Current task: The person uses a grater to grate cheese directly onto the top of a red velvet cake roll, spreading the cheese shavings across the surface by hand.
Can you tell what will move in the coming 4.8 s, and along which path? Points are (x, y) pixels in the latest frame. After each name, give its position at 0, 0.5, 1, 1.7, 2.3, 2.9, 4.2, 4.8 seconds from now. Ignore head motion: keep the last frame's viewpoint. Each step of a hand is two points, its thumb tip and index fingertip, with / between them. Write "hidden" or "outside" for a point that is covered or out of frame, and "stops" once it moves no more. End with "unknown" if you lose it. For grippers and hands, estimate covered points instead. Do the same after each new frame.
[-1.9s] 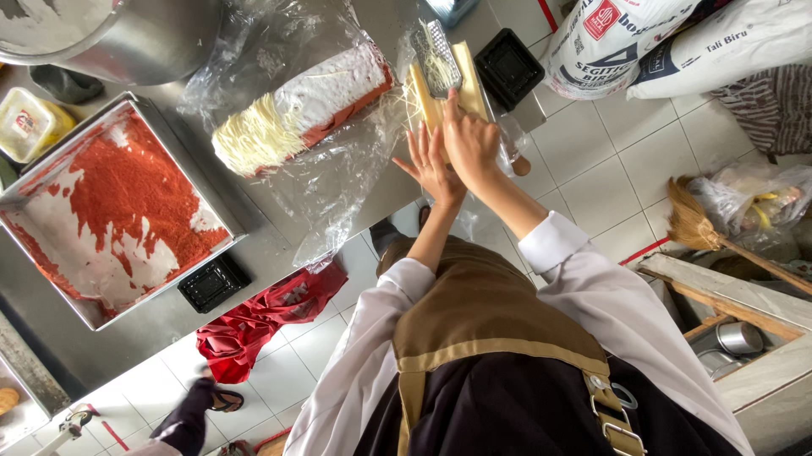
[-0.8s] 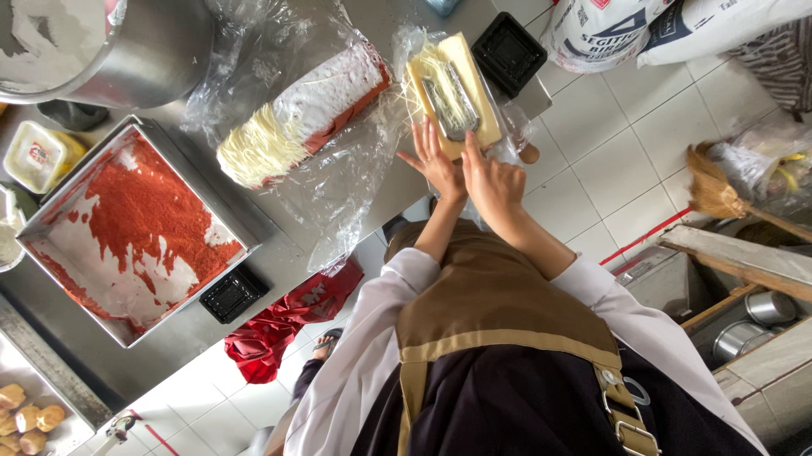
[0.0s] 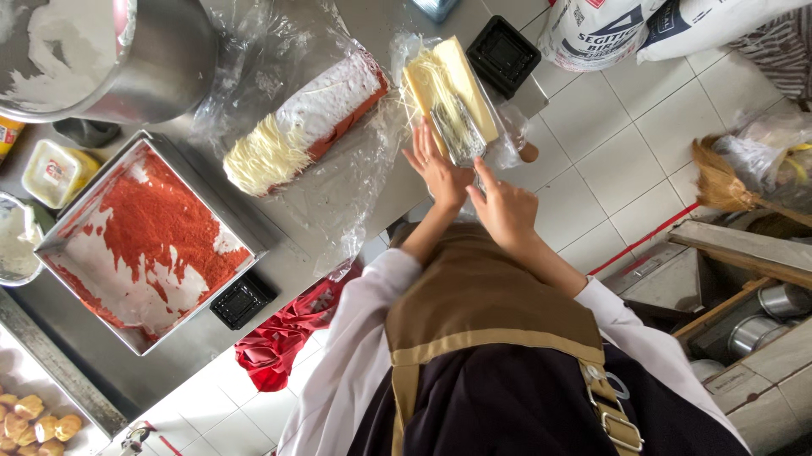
metal hand grater: (459, 132) (438, 143) (348, 134) (297, 157) (306, 162) (325, 180) (314, 143) (287, 138)
left hand: (472, 152)/(423, 128) (377, 109)/(425, 120) (269, 80)/(331, 72) (246, 116)/(264, 123) (263, 113)/(273, 96) (289, 128)/(275, 94) (264, 133)/(243, 104) (293, 167)/(296, 142)
right hand: (469, 189)/(479, 159) (458, 204)/(460, 174) (380, 192)/(379, 164) (334, 205)/(325, 178) (337, 209)/(331, 184) (359, 224)/(352, 199) (351, 193)/(356, 172) (327, 182)/(334, 172)

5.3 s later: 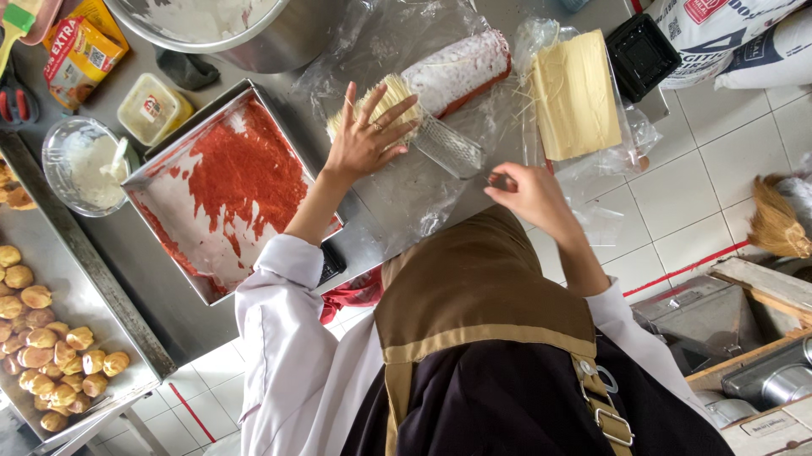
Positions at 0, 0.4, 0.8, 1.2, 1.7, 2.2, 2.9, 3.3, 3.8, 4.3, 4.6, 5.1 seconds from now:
metal hand grater: (448, 147) (466, 147) (474, 139) (488, 137) (511, 150) (528, 151) (595, 110) (607, 57) (567, 22) (577, 20) (580, 28) (585, 48)
left hand: (411, 149)/(418, 123) (406, 152)/(414, 124) (404, 142)/(408, 105) (400, 150)/(393, 149) (451, 145)/(421, 148) (452, 152)/(447, 156) (410, 96)/(402, 94) (404, 84)/(395, 88) (591, 167)/(562, 137) (591, 157)/(562, 144) (590, 155)/(565, 147) (586, 151)/(563, 146)
right hand: (488, 191)/(493, 183) (506, 195)/(512, 184) (512, 191)/(517, 178) (525, 189)/(530, 177) (554, 195)/(557, 182) (569, 198)/(570, 184) (610, 178)/(616, 167) (607, 119)/(627, 89) (570, 84)/(584, 55) (574, 79)/(589, 54) (578, 86)/(592, 65) (584, 108)/(600, 85)

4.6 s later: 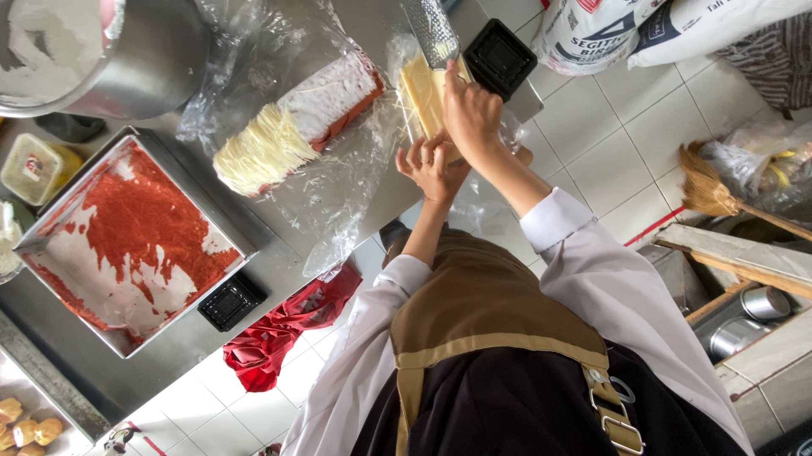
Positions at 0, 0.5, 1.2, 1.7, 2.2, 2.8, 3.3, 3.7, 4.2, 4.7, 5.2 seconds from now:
metal hand grater: (433, 30) (441, 49) (449, 77) (456, 102) (463, 128) (460, 142) (432, 161) (326, 136) (279, 139) (277, 145) (283, 156)
left hand: (477, 148)/(450, 145) (471, 145)/(448, 144) (460, 145)/(447, 145) (467, 145)/(445, 145) (473, 146)/(438, 142) (405, 127)/(443, 141) (366, 92)/(427, 94) (231, 75)/(300, 62) (220, 91)/(235, 96) (213, 84)/(230, 96) (241, 115)/(260, 89)
right hand: (447, 85)/(454, 63) (457, 105)/(464, 82) (462, 133)/(468, 111) (468, 162)/(475, 138) (474, 185)/(480, 160) (476, 203)/(480, 178) (446, 222)/(450, 198) (358, 194)/(355, 166) (313, 193)/(307, 169) (311, 199)/(306, 174) (318, 209)/(315, 187)

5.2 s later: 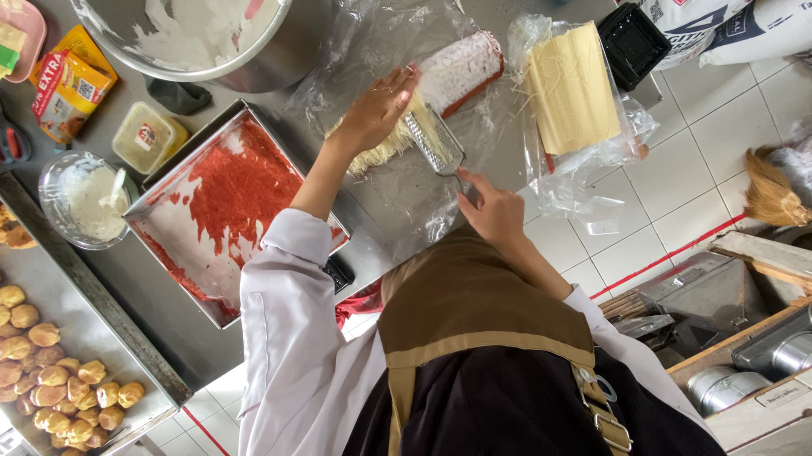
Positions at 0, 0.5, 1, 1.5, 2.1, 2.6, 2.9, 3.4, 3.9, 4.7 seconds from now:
metal hand grater: (434, 139) (450, 174) (482, 159) (587, 61) (590, 9) (595, 18) (601, 28) (604, 54) (602, 82) (611, 117)
left hand: (407, 96)/(418, 71) (425, 110)/(404, 56) (407, 95)/(395, 58) (522, 156)/(500, 96) (613, 136)/(585, 120) (616, 130)/(584, 120) (615, 127)/(582, 119) (590, 126)/(571, 122) (593, 128)/(568, 119) (589, 134)/(566, 113)
right hand: (459, 195)/(461, 172) (480, 223)/(480, 201) (511, 215)/(517, 179) (583, 127)/(608, 96) (583, 67)/(602, 38) (592, 75)/(608, 50) (597, 88)/(613, 65) (603, 113)/(615, 93) (603, 141)/(615, 120) (610, 178)/(626, 153)

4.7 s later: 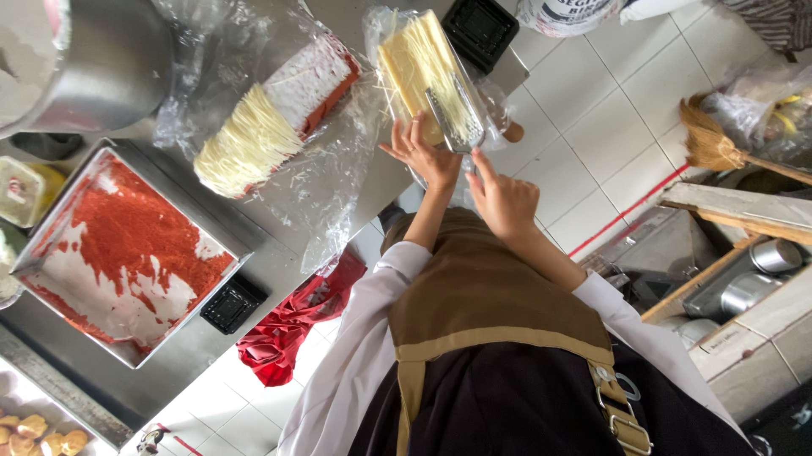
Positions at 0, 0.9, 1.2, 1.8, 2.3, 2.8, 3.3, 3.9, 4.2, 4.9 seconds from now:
metal hand grater: (455, 115) (442, 152) (404, 151) (289, 129) (293, 141) (294, 143) (314, 166) (322, 170) (267, 115) (304, 135)
left hand: (458, 130)/(419, 117) (378, 86)/(442, 99) (327, 80)/(384, 73) (230, 89)/(242, 82) (217, 87)/(225, 116) (270, 97)/(257, 66) (286, 108)/(254, 62) (245, 105)/(216, 64) (255, 158)/(247, 114) (291, 153)/(289, 120)
right hand: (471, 174)/(478, 149) (459, 218)/(462, 194) (425, 214)/(426, 189) (332, 184)/(322, 158) (337, 194)/(327, 166) (336, 198)/(325, 171) (357, 217)/(349, 193) (372, 218)/(365, 188) (315, 175)/(320, 160) (347, 184)/(349, 171)

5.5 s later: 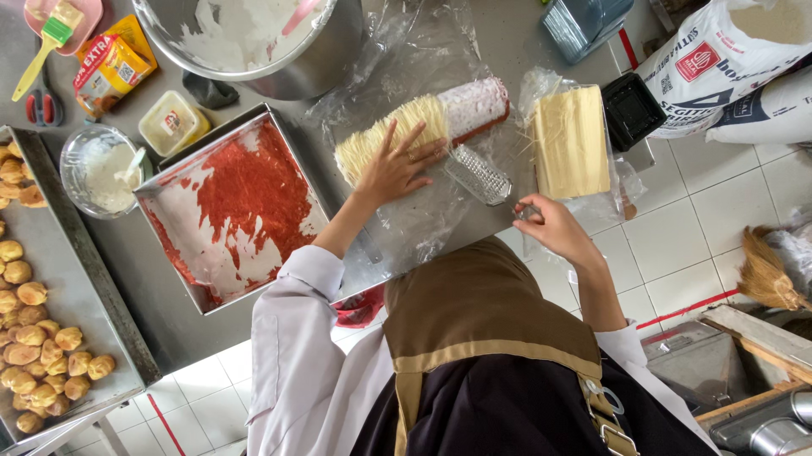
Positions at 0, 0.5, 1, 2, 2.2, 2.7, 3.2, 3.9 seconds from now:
metal hand grater: (478, 175) (504, 156) (589, 100) (607, 80) (609, 87) (611, 100) (614, 118) (610, 147)
left hand: (435, 183)/(447, 151) (432, 175)/(440, 138) (501, 183)/(505, 142) (610, 199)/(582, 187) (609, 194)/(583, 186) (606, 190)/(582, 181) (596, 187)/(583, 182) (600, 193)/(581, 179)
right hand: (515, 223)/(518, 213) (532, 213)/(533, 204) (582, 161)/(607, 130) (605, 133)/(617, 108) (605, 141)/(620, 116) (603, 156)/(620, 130) (606, 175)/(622, 151) (603, 205)/(618, 185)

